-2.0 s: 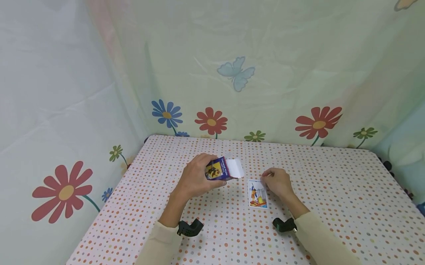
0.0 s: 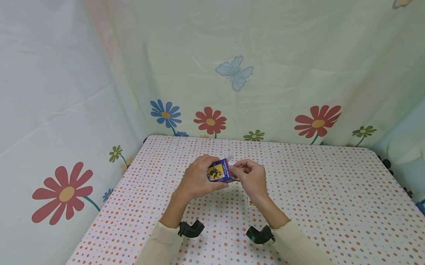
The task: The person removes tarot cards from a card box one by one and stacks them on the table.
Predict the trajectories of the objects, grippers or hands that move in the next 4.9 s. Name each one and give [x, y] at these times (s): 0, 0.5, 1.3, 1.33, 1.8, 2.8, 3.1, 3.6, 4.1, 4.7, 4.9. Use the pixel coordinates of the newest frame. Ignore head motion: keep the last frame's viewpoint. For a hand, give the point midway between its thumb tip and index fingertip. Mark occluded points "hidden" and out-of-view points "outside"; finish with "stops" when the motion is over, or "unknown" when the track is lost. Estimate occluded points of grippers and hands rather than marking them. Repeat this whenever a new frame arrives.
tarot card with red-robed figure: hidden hidden hidden hidden [232, 169] [235, 169] [235, 170] [238, 170] [240, 168] [243, 167] [244, 167]
right hand: [242, 168] [241, 172] [241, 175] [241, 175] [242, 176] [247, 176] [248, 175] [253, 173] [258, 169] [264, 165] [266, 164]

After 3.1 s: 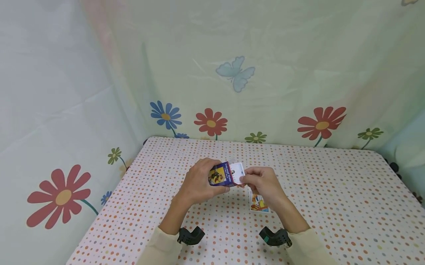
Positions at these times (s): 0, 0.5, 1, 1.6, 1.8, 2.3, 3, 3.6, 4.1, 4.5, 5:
tarot card with red-robed figure: [236, 173] [239, 173] [241, 171] [244, 170] [246, 170] [251, 172] [257, 182] [258, 191] [259, 194] stops
right hand: [250, 178] [255, 176] [260, 173] [266, 168] [269, 167] [273, 165] [275, 169] [272, 176] [271, 179] stops

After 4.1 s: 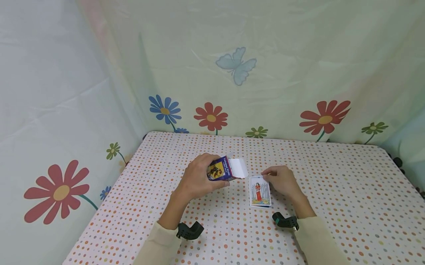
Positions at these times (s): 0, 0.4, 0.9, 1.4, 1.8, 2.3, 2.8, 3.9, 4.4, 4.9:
right hand: [272, 175] [273, 177] [273, 178] [273, 178] [273, 178] [274, 177] [279, 167] [270, 157] [257, 161] [245, 169]

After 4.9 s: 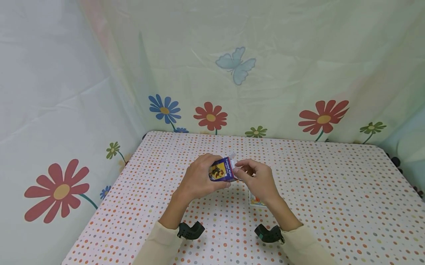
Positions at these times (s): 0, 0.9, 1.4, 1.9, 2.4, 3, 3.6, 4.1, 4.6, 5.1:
tarot card with red heart: hidden hidden [234, 166] [237, 167] [237, 167] [238, 164] [240, 162] [246, 165] [254, 174] [256, 185]
right hand: [244, 168] [245, 174] [245, 174] [249, 171] [252, 169] [256, 165] [260, 159] [266, 159] [272, 163] [271, 173]

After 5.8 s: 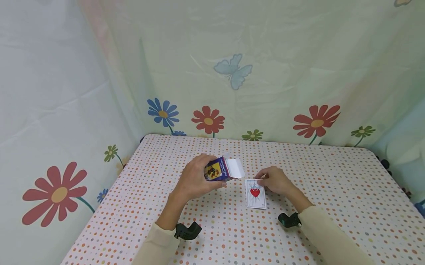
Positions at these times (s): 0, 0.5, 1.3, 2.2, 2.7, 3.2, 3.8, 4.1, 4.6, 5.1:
right hand: [266, 181] [267, 182] [266, 182] [260, 181] [261, 180] [262, 180] [261, 179] [260, 176] [258, 168] [259, 159]

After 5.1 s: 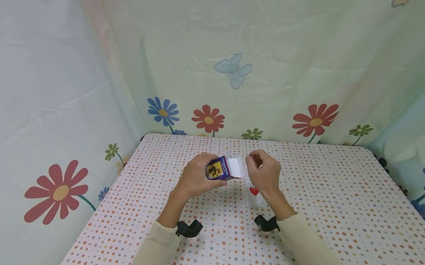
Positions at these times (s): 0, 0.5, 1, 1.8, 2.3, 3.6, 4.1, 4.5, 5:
right hand: [258, 157] [253, 158] [245, 162] [242, 171] [243, 175] [249, 171] [253, 165] [255, 162] [259, 159]

